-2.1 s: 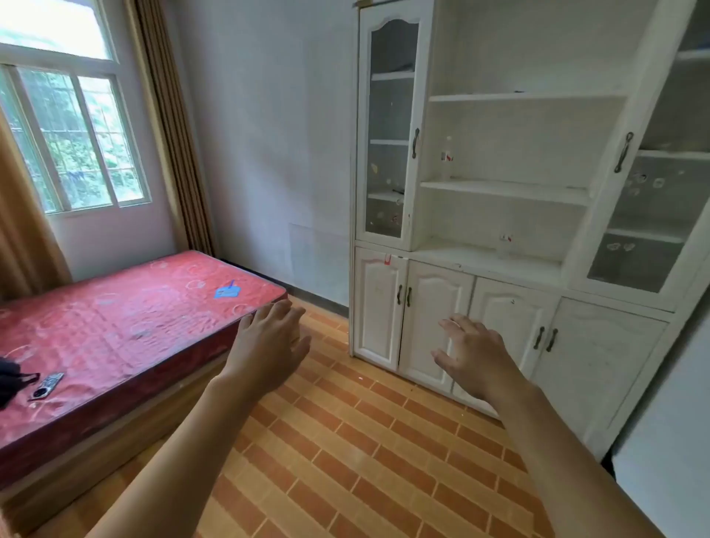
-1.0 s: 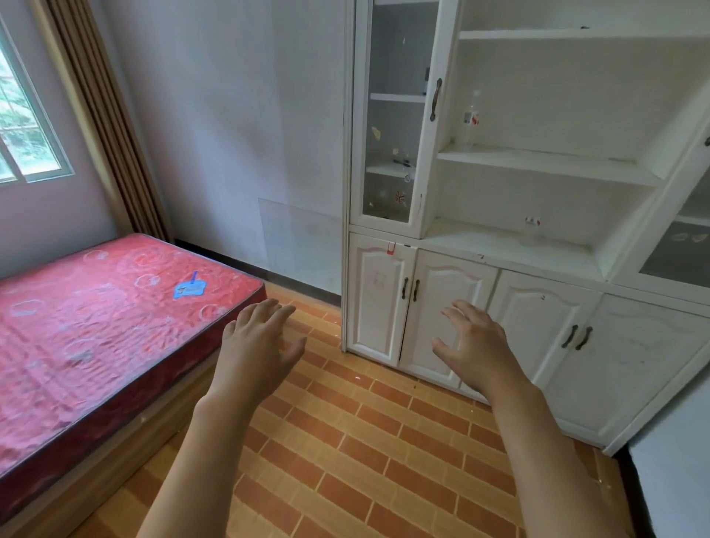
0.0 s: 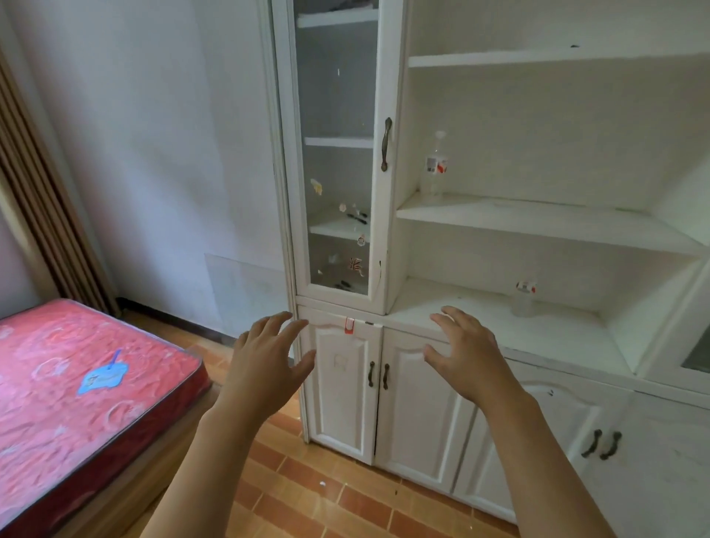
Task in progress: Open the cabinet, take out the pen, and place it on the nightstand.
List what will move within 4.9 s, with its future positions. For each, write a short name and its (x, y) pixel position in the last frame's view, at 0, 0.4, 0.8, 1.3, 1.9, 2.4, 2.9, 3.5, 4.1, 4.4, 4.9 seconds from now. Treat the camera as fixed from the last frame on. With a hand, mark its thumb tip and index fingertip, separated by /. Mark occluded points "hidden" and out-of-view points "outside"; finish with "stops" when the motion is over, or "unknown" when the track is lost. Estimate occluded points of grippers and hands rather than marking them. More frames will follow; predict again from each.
white cabinet door with glass pane: (338, 144) (338, 144) (338, 144) (338, 144) (338, 144) (338, 144) (342, 136) (340, 133) (326, 131) (315, 138) (288, 162)
left hand: (317, 349)/(307, 319) (333, 274)/(330, 257) (342, 237)/(343, 226) (367, 210)/(365, 198) (384, 179)/(376, 157) (389, 163)/(378, 138) (388, 155)/(377, 129) (382, 157)/(372, 130) (350, 160)/(339, 135) (326, 164)/(318, 148) (293, 222)/(289, 209)
right hand: (426, 342)/(434, 313) (407, 275)/(416, 256) (396, 249)/(405, 233) (398, 213)/(402, 199) (406, 212)/(405, 206) (407, 211)/(406, 205) (407, 209)/(407, 204) (403, 195)/(405, 181) (358, 187)/(361, 152) (338, 191)/(341, 155) (301, 207)/(301, 169)

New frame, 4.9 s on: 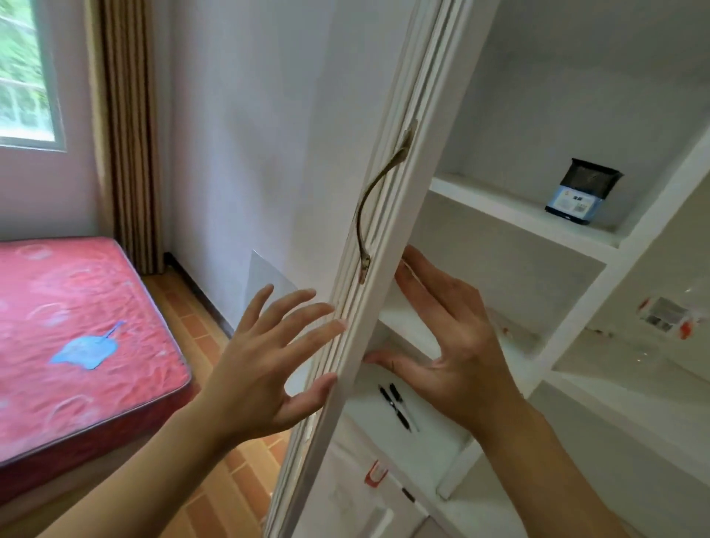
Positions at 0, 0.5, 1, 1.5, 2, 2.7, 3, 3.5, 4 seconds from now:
white cabinet door with glass pane: (383, 222) (330, 209) (299, 192) (304, 209) (284, 287) stops
pair of black and clear pens: (398, 407) (398, 407) (398, 407) (398, 407) (398, 407) (398, 407) (398, 407) (398, 407) (378, 426)
left hand: (339, 367)/(344, 322) (264, 376)/(260, 338) (183, 365)/(178, 342) (180, 378)/(175, 360) (203, 471)/(205, 439) (335, 429)/(334, 411) (351, 424)/(348, 410) (354, 428)/(351, 416) (364, 436)/(366, 419)
right hand: (370, 346)/(405, 258) (286, 363)/(308, 285) (241, 391)/(245, 326) (246, 395)/(249, 337) (272, 443)/(282, 393) (379, 440)/(390, 410) (389, 432)/(400, 407) (390, 423)/(397, 408) (390, 439)/(388, 427)

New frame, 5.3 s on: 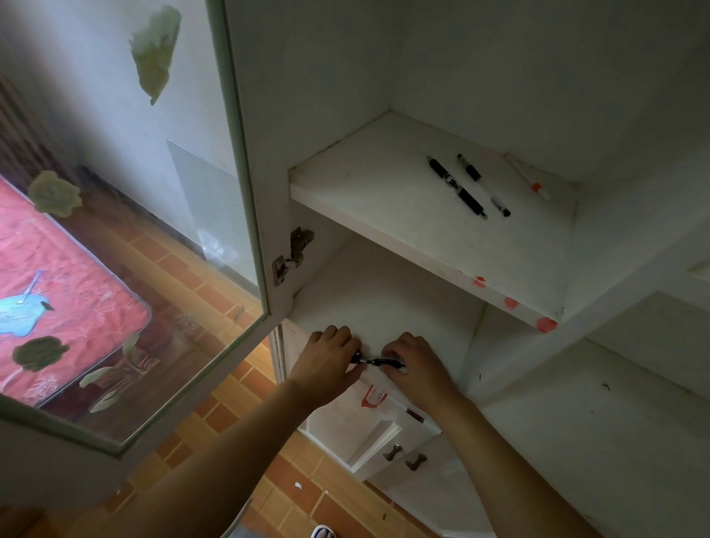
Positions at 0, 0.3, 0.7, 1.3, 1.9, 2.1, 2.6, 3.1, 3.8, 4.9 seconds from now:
pair of black and clear pens: (375, 361) (372, 366) (368, 368) (359, 363) (346, 368) (341, 359) (345, 269) (379, 207) (387, 180) (365, 205)
bunch of three pens, two black and one white: (484, 185) (484, 185) (484, 185) (484, 185) (484, 185) (484, 185) (484, 185) (484, 185) (462, 173) (446, 212)
left hand: (363, 364)/(356, 354) (360, 370)/(358, 355) (365, 371)/(357, 357) (357, 365)/(341, 360) (345, 375)/(316, 366) (338, 365)/(309, 357) (339, 276)/(305, 274) (384, 208)/(343, 206) (390, 176)/(359, 176) (361, 208)/(329, 211)
right hand: (380, 364)/(382, 355) (373, 366)/(375, 356) (369, 369)/(370, 356) (375, 363)/(369, 346) (365, 374)/(365, 342) (362, 373)/(366, 333) (415, 236)/(436, 203) (455, 198)/(490, 176) (453, 171)/(518, 156) (456, 225)/(452, 214)

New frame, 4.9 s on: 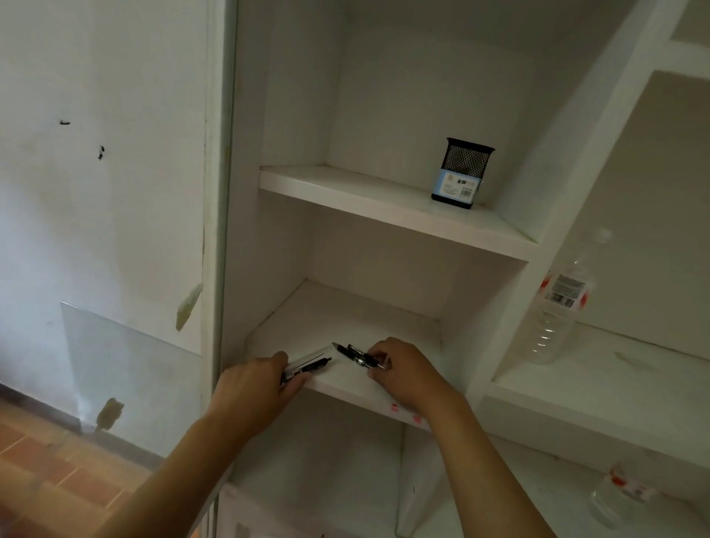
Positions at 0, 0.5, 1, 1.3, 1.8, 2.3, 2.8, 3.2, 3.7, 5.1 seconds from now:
pair of black and clear pens: (306, 364) (280, 391) (264, 414) (255, 427) (253, 513) outside hidden hidden hidden hidden
bunch of three pens, two black and one white: (362, 357) (340, 368) (327, 375) (331, 367) (347, 464) outside outside hidden hidden hidden
left hand: (306, 368)/(281, 373) (283, 400)/(257, 401) (268, 420)/(242, 420) (258, 436)/(228, 442) (255, 526)/(217, 534) outside unknown
right hand: (371, 367)/(366, 359) (330, 375)/(342, 362) (327, 382)/(345, 375) (330, 376)/(350, 376) (343, 473)/(365, 478) outside outside unknown

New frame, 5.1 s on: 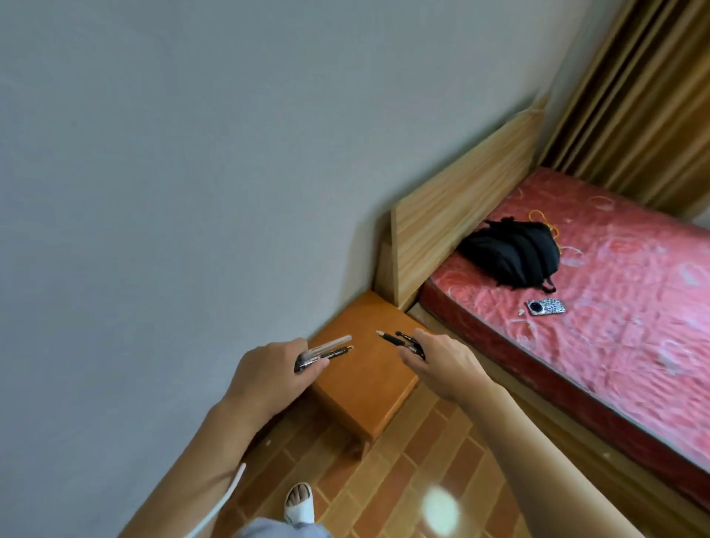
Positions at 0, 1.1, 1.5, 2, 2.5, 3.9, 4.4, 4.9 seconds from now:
pair of black and clear pens: (324, 352) (405, 305) (398, 330) (397, 341) (399, 345) (399, 342) (406, 337) (411, 332)
bunch of three pens, two black and one white: (403, 342) (443, 302) (421, 320) (403, 331) (410, 333) (401, 331) (408, 327) (413, 322)
left hand: (326, 358)/(300, 366) (406, 310)/(393, 306) (397, 332)/(388, 328) (397, 341)/(392, 338) (390, 346)/(394, 335) (388, 341)/(395, 328) (393, 336)/(401, 327) (400, 331)/(407, 322)
right hand: (399, 346)/(417, 357) (440, 307)/(448, 315) (419, 323)/(425, 329) (404, 336)/(408, 333) (413, 344)/(417, 337) (405, 348)/(408, 335) (411, 345)/(414, 333) (417, 340)/(420, 328)

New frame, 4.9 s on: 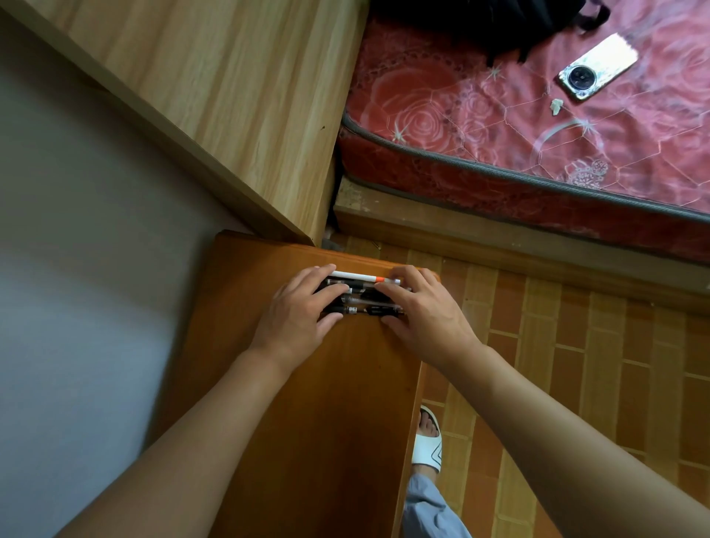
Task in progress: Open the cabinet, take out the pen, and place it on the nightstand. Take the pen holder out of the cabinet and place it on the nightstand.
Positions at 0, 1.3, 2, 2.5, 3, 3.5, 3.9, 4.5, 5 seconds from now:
pair of black and clear pens: (365, 306) (368, 317) (358, 314) (358, 311) (359, 311) (377, 329) hidden hidden hidden
bunch of three pens, two black and one white: (361, 284) (374, 295) (374, 295) (374, 295) (374, 295) (374, 295) (374, 295) hidden hidden
left hand: (339, 316)/(344, 282) (339, 355)/(338, 321) (347, 363)/(350, 328) (344, 356)/(349, 323) (344, 356)/(348, 324) (355, 388)/(353, 336) outside/(587, 458) unknown
right hand: (387, 316)/(380, 283) (433, 369)/(426, 321) (389, 378)/(376, 336) (391, 376)/(379, 337) (392, 377)/(382, 337) (467, 394)/(458, 334) outside unknown

